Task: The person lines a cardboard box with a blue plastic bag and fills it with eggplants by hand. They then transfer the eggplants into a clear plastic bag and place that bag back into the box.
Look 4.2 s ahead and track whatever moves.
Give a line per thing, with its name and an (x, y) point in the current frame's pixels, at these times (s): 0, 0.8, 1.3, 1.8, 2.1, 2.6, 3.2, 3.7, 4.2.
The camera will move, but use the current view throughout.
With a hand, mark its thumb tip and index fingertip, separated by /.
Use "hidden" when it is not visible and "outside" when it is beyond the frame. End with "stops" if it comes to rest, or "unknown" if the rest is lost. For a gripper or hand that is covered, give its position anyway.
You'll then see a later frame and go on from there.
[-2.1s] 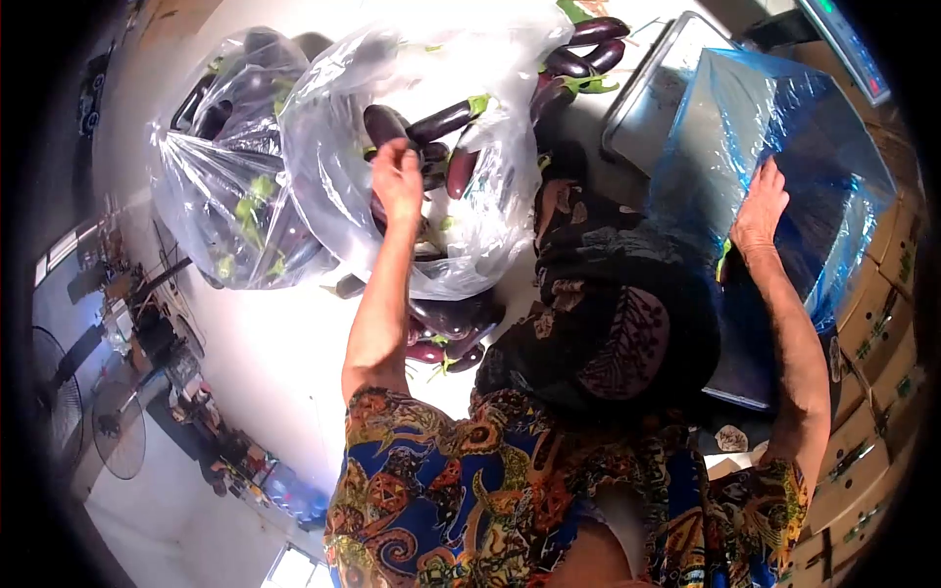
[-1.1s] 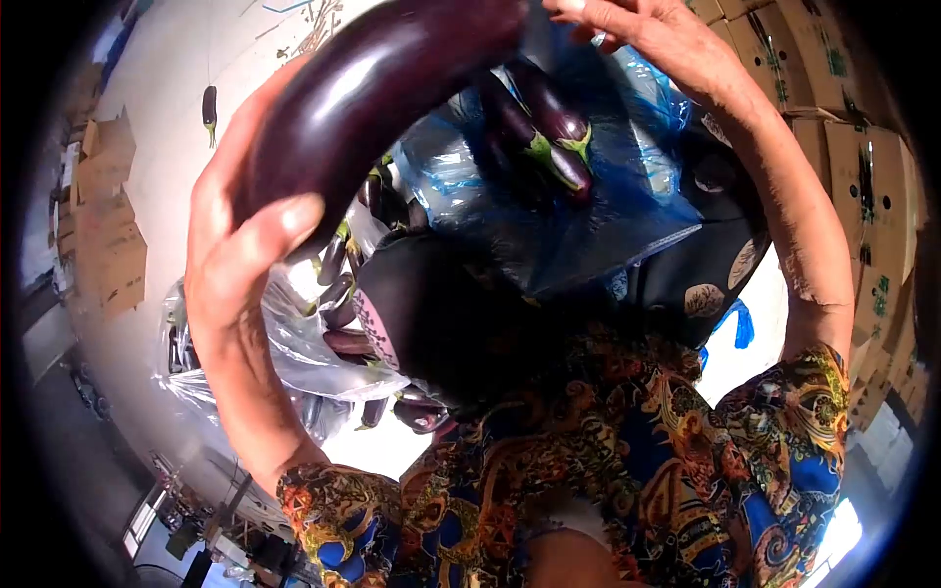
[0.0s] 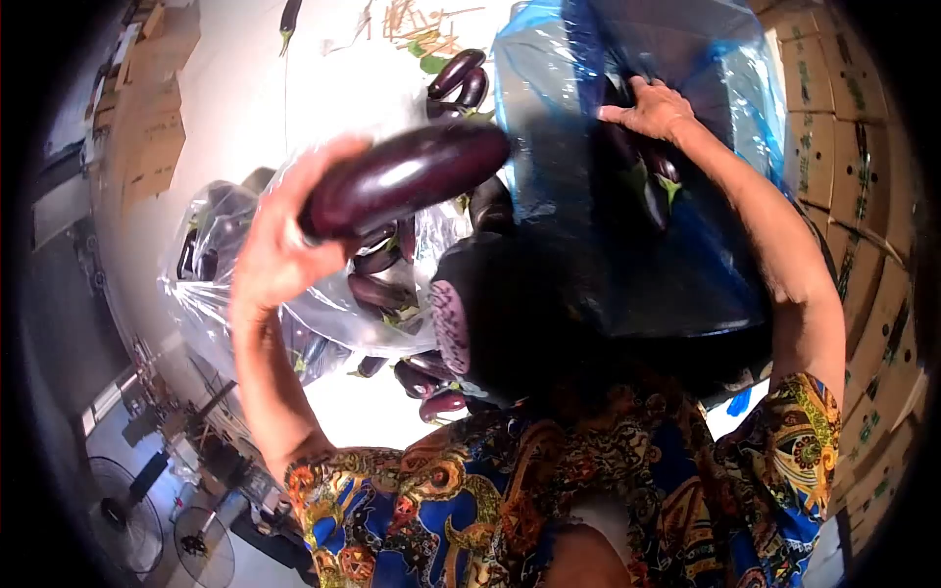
open clear plastic bag: (375, 279) (368, 233) (363, 259) (397, 261) (397, 258) (388, 272) stops
large glossy purple eggplant: (409, 176) (648, 130) (662, 177) (665, 186) stops
dark long-stemmed eggplant: hidden hidden hidden (375, 326) (375, 326) (375, 326) (372, 324) (366, 329) (309, 237)
left hand: (368, 250)/(382, 152) (396, 160)/(392, 159) (381, 264)/(380, 256) (383, 332)/(379, 331) (384, 320)/(376, 318) (389, 282)/(380, 271) (387, 330)/(374, 325) (359, 344)/(361, 343) (232, 287)/(256, 262)
right hand: (604, 115)/(637, 90) (641, 156)/(628, 107) (626, 144)/(624, 112) (627, 137)/(645, 109) (638, 131)/(654, 104) (639, 127)/(657, 100) (645, 123)/(652, 106) (657, 138)/(650, 101) (394, 196)/(365, 114)

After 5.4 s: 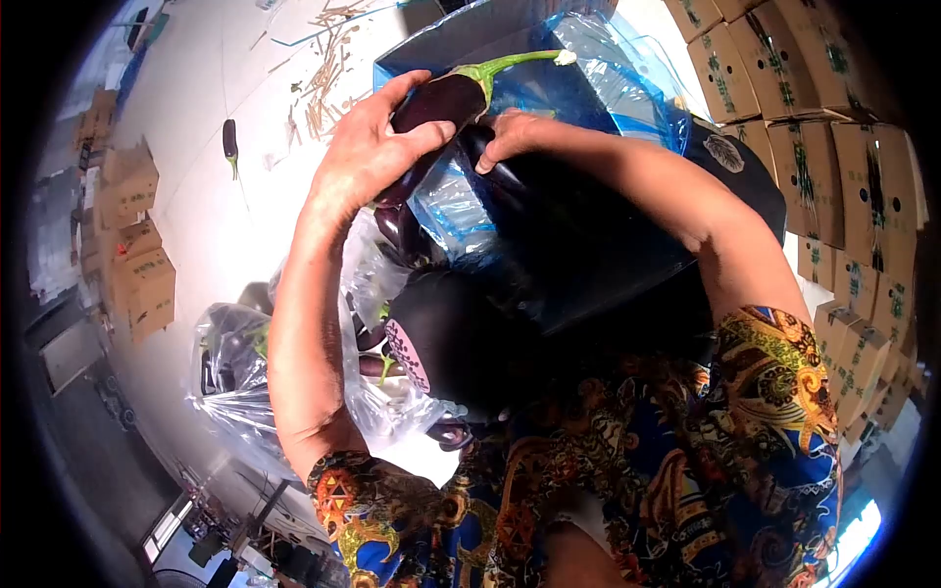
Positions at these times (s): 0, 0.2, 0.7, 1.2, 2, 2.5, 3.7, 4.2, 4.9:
large glossy purple eggplant: (503, 176) (501, 175) (503, 194) (530, 211) (501, 123) (491, 113) (536, 124) stops
plump purple eggplant: hidden hidden hidden (570, 256) (582, 151) (561, 124) (563, 117) stops
dark long-stemmed eggplant: (431, 121) (431, 118) (461, 98) (548, 102) hidden hidden hidden hidden hidden
left hand: (445, 129)/(421, 82) (445, 126)/(421, 80) (461, 124)/(456, 63) (521, 129)/(545, 86) (475, 69)/(497, 67) (514, 79)/(468, 76) (374, 325)/(377, 324) (413, 280)/(395, 274) (403, 331)/(388, 327)
right hand: (481, 172)/(490, 136) (487, 169)/(487, 137) (545, 236)/(504, 178) (591, 277)/(558, 219) (499, 129)/(507, 69) (524, 113)/(528, 72) (548, 177)/(533, 150) (528, 207)/(523, 174) (534, 198)/(533, 168)

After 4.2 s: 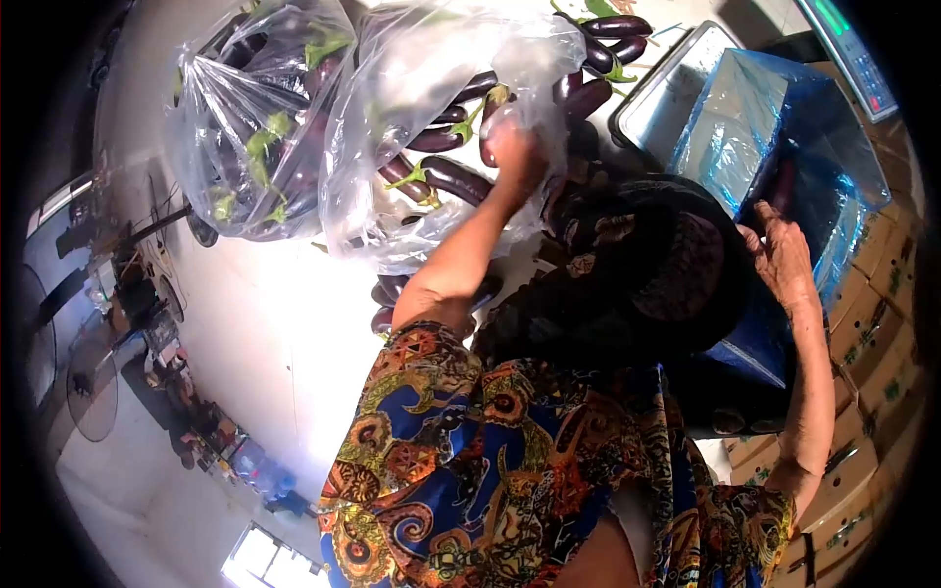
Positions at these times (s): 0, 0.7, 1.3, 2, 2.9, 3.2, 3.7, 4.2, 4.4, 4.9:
reddish-purple eggplant: (456, 181) (453, 167) (417, 174) (819, 220) (767, 167) stops
thick dark purple eggplant: (434, 140) (434, 140) (434, 140) (434, 140) (434, 140) (434, 140) (455, 178) (440, 117) (678, 11) (783, 269)
reddish eggplant with yellowish stem: (494, 129) hidden hidden hidden hidden hidden (522, 135) stops
left hand: (532, 136)/(522, 114) (489, 168)/(474, 150) (417, 234)/(416, 155) (825, 357)/(847, 172) (518, 149)/(512, 137) (454, 181)/(449, 172) (458, 165)/(414, 171) (458, 136)/(417, 99) (755, 90)/(723, 25) (765, 169)/(754, 137)
right hand: (745, 227)/(759, 204) (756, 229)/(766, 209) (868, 187)/(856, 179) (832, 292)/(879, 267) (735, 221)/(771, 193) (728, 220)/(766, 188) (745, 254)/(757, 224) (826, 243)/(827, 201) unknown

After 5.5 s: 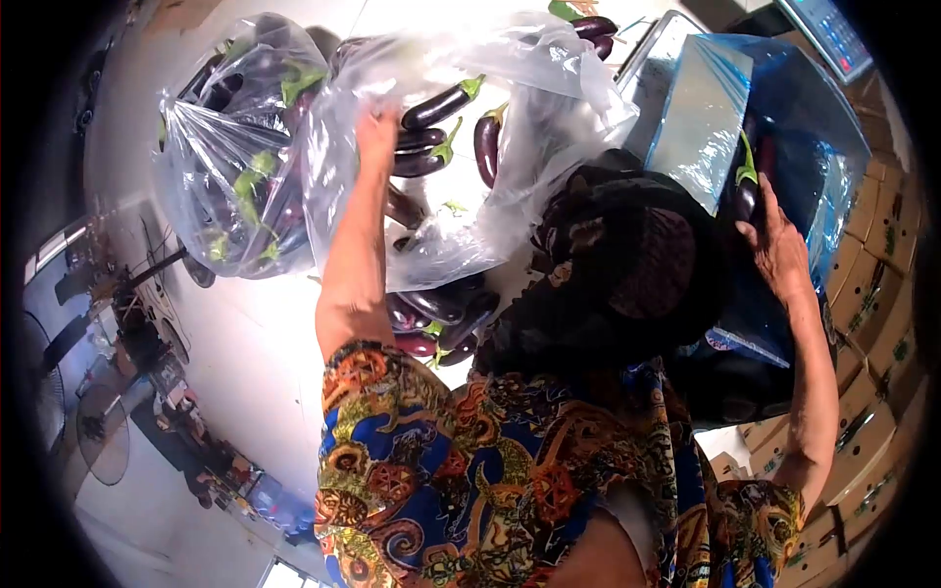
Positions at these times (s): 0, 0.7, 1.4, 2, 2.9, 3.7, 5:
thick dark purple eggplant: (747, 203) (747, 212) (751, 227) (760, 254) (764, 266) (763, 257) hidden
glossy dark purple eggplant: (416, 163) (395, 169) (434, 167) (800, 206) (736, 227) (722, 217) hidden
long dark purple eggplant: (419, 140) (419, 140) hidden hidden hidden hidden (422, 161)
left hand: (401, 111)/(398, 104) (443, 151)/(439, 136) (441, 161)/(426, 137) (831, 186)/(813, 154) (770, 205)/(764, 193) (745, 198)/(744, 173) (426, 163)/(435, 147)
right hand: (746, 222)/(763, 173) (745, 227)/(764, 178) (752, 226)/(771, 190) (783, 220)/(784, 198) (778, 220)/(781, 204) (775, 222)/(779, 208) (755, 243)/(757, 202)

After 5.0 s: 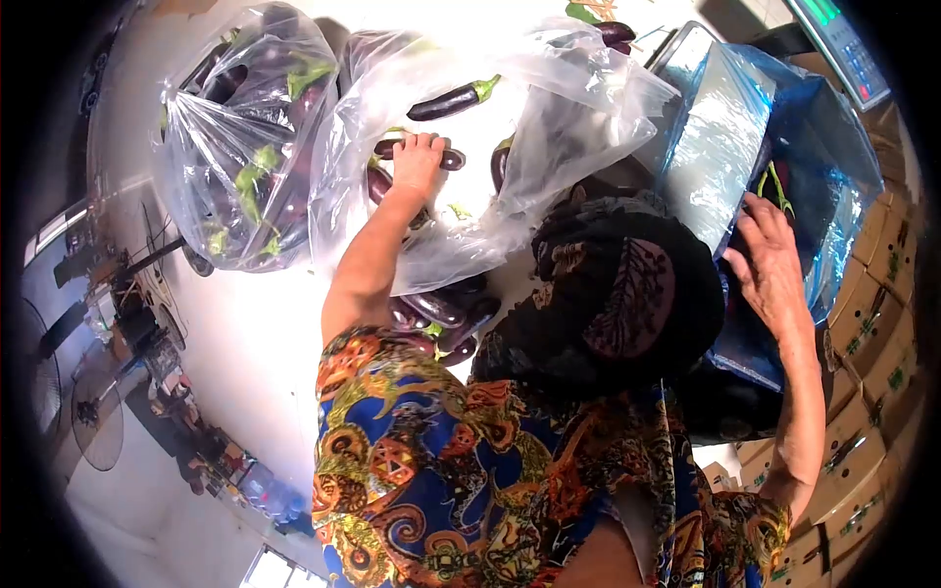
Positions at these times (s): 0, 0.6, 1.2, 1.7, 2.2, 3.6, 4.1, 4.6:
long dark purple eggplant: (426, 154) (855, 109) (758, 204) (757, 191) (746, 193) stops
reddish eggplant with yellowish stem: (501, 165) hidden hidden (487, 162) (418, 178) (431, 136) (423, 136) (443, 296)
right hand: (736, 251)/(741, 212) (873, 218)/(833, 183) (742, 190)/(766, 181) (745, 189)/(768, 163) (752, 197)/(763, 172) (745, 203)/(748, 189) (768, 228)/(766, 209) (765, 206)/(760, 185)

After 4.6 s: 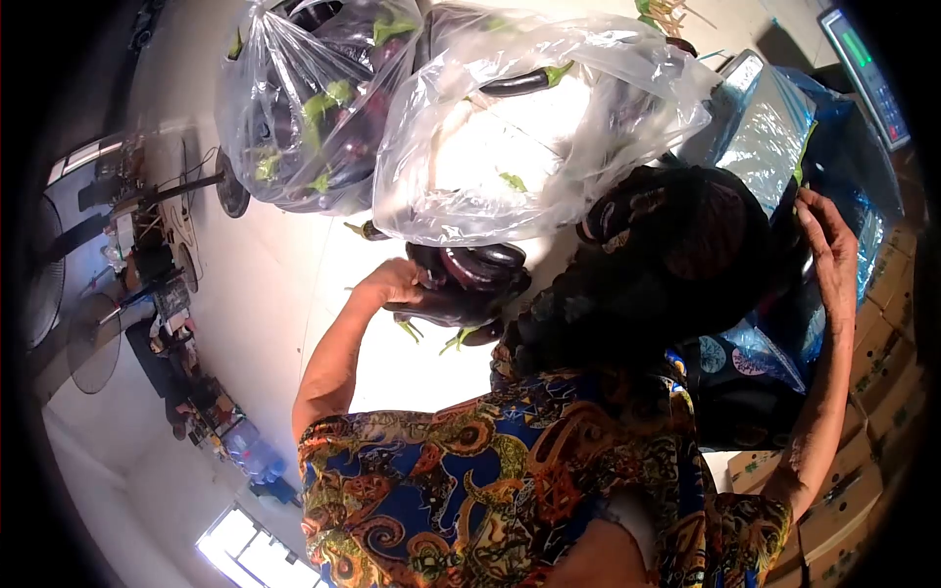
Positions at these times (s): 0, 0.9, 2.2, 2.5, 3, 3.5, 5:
open clear plastic bag: (522, 132) (546, 124) (752, 192) (752, 192) (752, 192) (752, 192) (530, 31)
large purple eggplant with green cap: hidden hidden (540, 110) (706, 38) (843, 221) (806, 174) hidden
left hand: (423, 289)/(441, 268) (464, 88)/(452, 82) (432, 67)/(452, 19) unknown
right hand: (805, 211)/(801, 195) (801, 181)/(798, 178) (840, 250)/(836, 236) (850, 246)/(836, 237) (867, 231)/(843, 210) (819, 172)/(832, 170) (682, 43)/(677, 46)

